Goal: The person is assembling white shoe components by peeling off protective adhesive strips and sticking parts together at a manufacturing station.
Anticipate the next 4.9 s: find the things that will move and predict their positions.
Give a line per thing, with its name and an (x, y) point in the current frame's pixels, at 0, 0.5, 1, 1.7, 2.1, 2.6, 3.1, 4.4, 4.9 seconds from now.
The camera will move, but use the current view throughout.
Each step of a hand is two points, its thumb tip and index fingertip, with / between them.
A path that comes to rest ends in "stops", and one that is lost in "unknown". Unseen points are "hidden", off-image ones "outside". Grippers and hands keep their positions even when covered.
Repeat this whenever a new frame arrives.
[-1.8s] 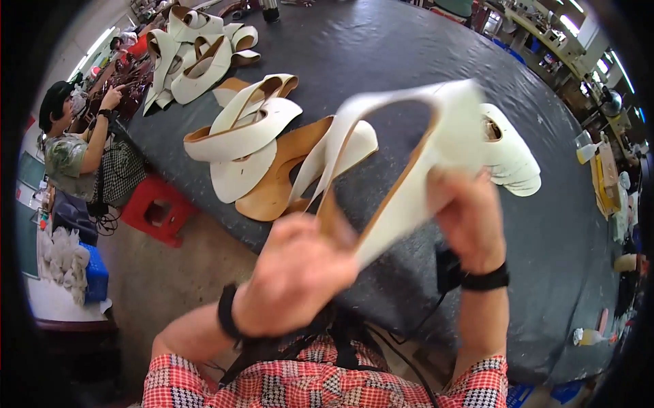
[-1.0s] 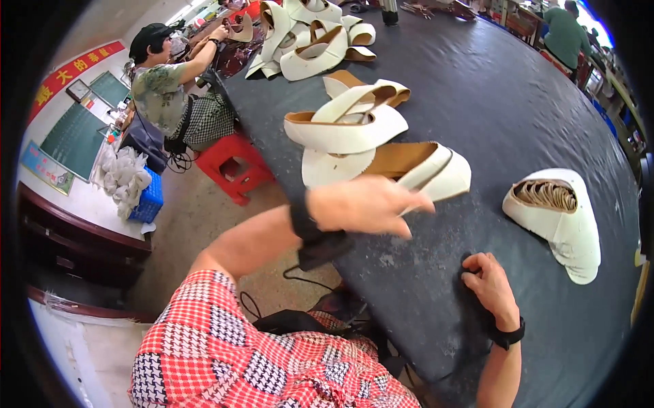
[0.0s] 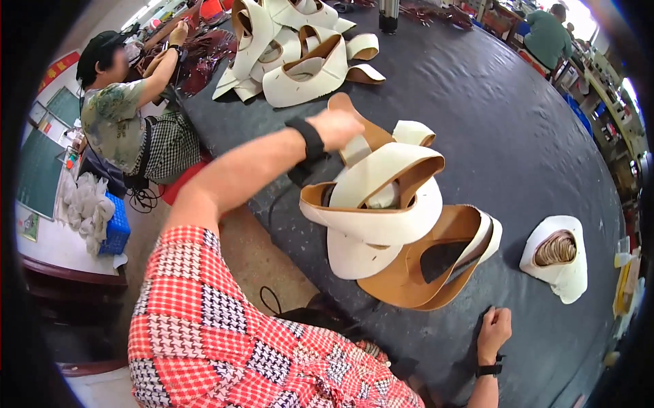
white shoe upper with tan lining: (373, 214) (626, 261) (472, 362) (492, 337) (491, 330) (496, 335) (487, 327) (470, 359) (481, 358)
left hand: (344, 145)/(355, 134) outside (524, 353)/(532, 341) (454, 375)/(471, 366) (451, 362)/(467, 355) (466, 376)/(480, 369) (455, 366)/(466, 359) (479, 385)/(489, 374) (494, 388)/(513, 362)
right hand: (494, 310)/(494, 318) (494, 306)/(496, 314) (501, 380)/(503, 347) (486, 361)/(478, 355) (482, 357)/(472, 353) (491, 363)/(483, 363) (477, 351)/(471, 350) (489, 398)/(496, 397) (483, 396)/(491, 396)

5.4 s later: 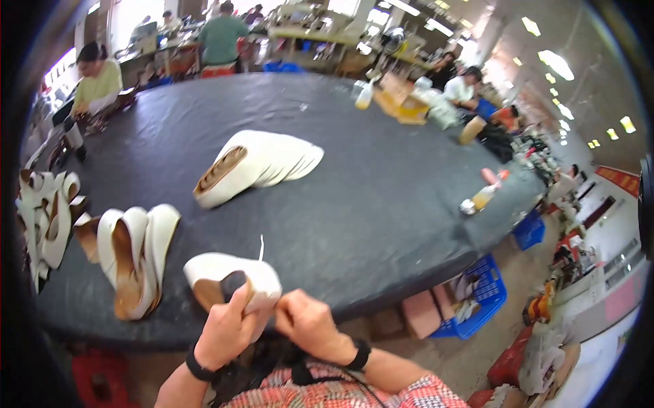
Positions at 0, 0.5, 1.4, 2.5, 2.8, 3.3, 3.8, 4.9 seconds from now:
white shoe upper with tan lining: (237, 280) (221, 313) (226, 336) (218, 331) (217, 324) (208, 322) (204, 322) (199, 321)
left hand: (253, 312)/(248, 281) (251, 329)/(252, 306) (263, 349)/(259, 327) (271, 362)/(262, 355) (267, 357)/(260, 352) (260, 357)/(245, 352) (253, 351)/(238, 347) (250, 347)/(253, 340)
right hand: (279, 308)/(285, 307) (278, 314)/(275, 315) (280, 333)/(277, 329) (264, 329)/(264, 329) (264, 324)/(265, 325) (273, 341)/(270, 343) (267, 349)/(262, 354) (232, 325)/(232, 327)

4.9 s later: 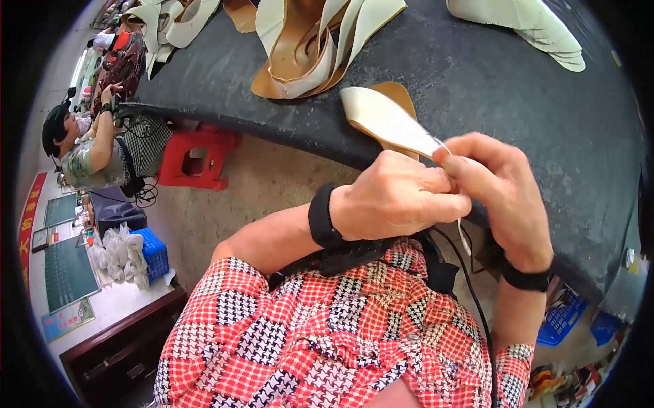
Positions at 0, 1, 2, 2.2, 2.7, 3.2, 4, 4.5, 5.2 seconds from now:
white shoe upper with tan lining: (401, 128) (415, 157) (398, 146) (396, 147) (390, 162) (378, 166) (390, 163) (379, 190) (454, 74)
left hand: (445, 205)/(460, 201) (456, 133)/(453, 134) (448, 185)/(444, 134) (441, 197)/(436, 144) (415, 234)/(402, 193) (381, 196)/(384, 173) (394, 148)/(403, 146) (370, 259)/(369, 169) (426, 238)/(473, 148)
right hand: (452, 163)/(444, 165) (437, 200)/(467, 181) (480, 185)/(477, 168) (453, 171)/(442, 160) (427, 201)/(427, 182) (451, 131)/(449, 121) (452, 165)/(449, 155) (415, 164)/(385, 144) (479, 74)/(445, 74)

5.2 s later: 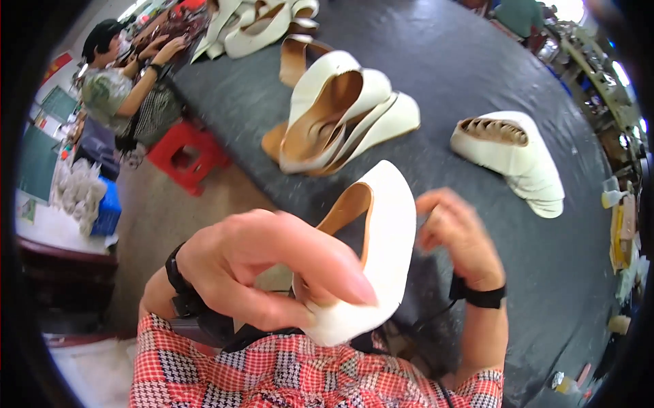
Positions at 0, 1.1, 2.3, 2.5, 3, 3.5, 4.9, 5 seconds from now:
white shoe upper with tan lining: (373, 245) (497, 131) (502, 144) stops
pile of white shoe uppers: (255, 26) (255, 26) (255, 26) (255, 26) (262, 29) (292, 36) (312, 95) (318, 100)
left hand: (314, 329)/(341, 302) (429, 151)/(459, 147) (200, 28)/(189, 19) (181, 18)/(178, 19) (225, 30)/(224, 29) (273, 55)/(278, 51) (263, 39)/(266, 32) (279, 50)/(278, 43)
right hand: (424, 223)/(403, 209) (520, 135)/(522, 123) (538, 157)/(545, 155) (473, 122)/(477, 121) (425, 91)/(427, 91) (315, 38)/(322, 36) (362, 104)/(370, 86) (364, 106)/(371, 88)

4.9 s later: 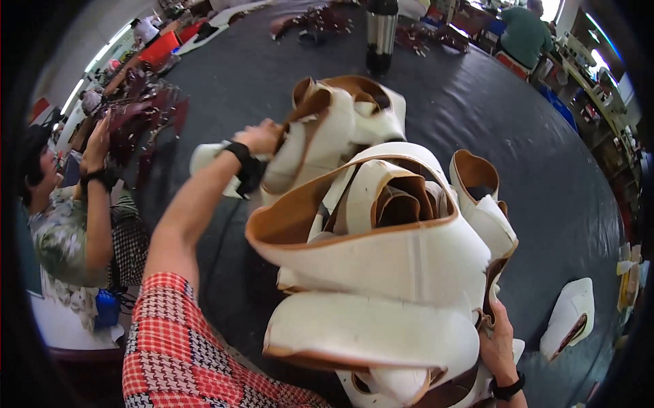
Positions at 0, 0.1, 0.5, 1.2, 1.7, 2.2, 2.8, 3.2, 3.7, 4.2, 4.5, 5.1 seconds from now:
white shoe upper with tan lining: (464, 372) (464, 372) (464, 372) outside outside hidden outside (517, 399) outside outside outside outside
pile of white shoe uppers: (373, 250) (378, 251) (392, 278) (366, 270) (360, 297) stops
left hand: (279, 151)/(279, 132) (310, 173)/(301, 153) (307, 195)/(295, 184) (246, 208)/(244, 181) outside (449, 406)/(462, 386) outside outside outside outside outside outside
right hand: (480, 327)/(488, 299) (481, 327)/(488, 299) (514, 341)/(520, 312) outside outside/(545, 401) unknown

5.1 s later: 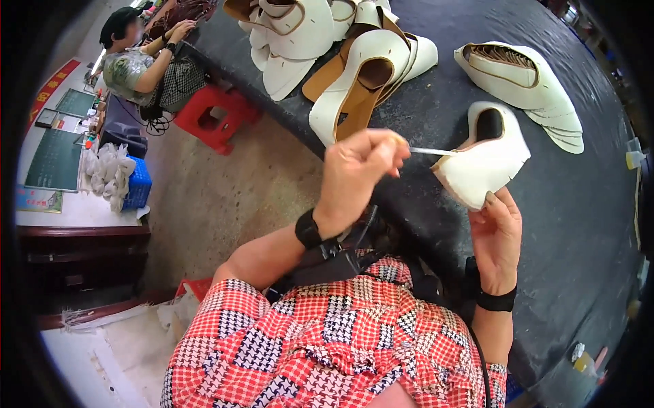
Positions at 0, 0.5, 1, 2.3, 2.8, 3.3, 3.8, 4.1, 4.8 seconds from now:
white shoe upper with tan lining: (482, 158) (483, 155) (455, 178) (403, 190) (395, 189) (405, 178) (415, 170) (418, 162) (405, 179)
left hand: (388, 144)/(402, 149) (458, 210)/(479, 178) (485, 155)/(498, 156) (428, 233)/(432, 212) (415, 235)/(425, 215) (424, 227)/(415, 218) (446, 220)/(441, 212) (452, 198)/(450, 165) (430, 191)/(432, 181)
right hand: (490, 194)/(486, 182) (509, 207)/(499, 188) (481, 225)/(492, 218) (456, 250)/(470, 197) (451, 211)/(450, 211) (488, 216)/(483, 197) (472, 213)/(471, 218) (469, 215)/(473, 214) (441, 172)/(431, 173)

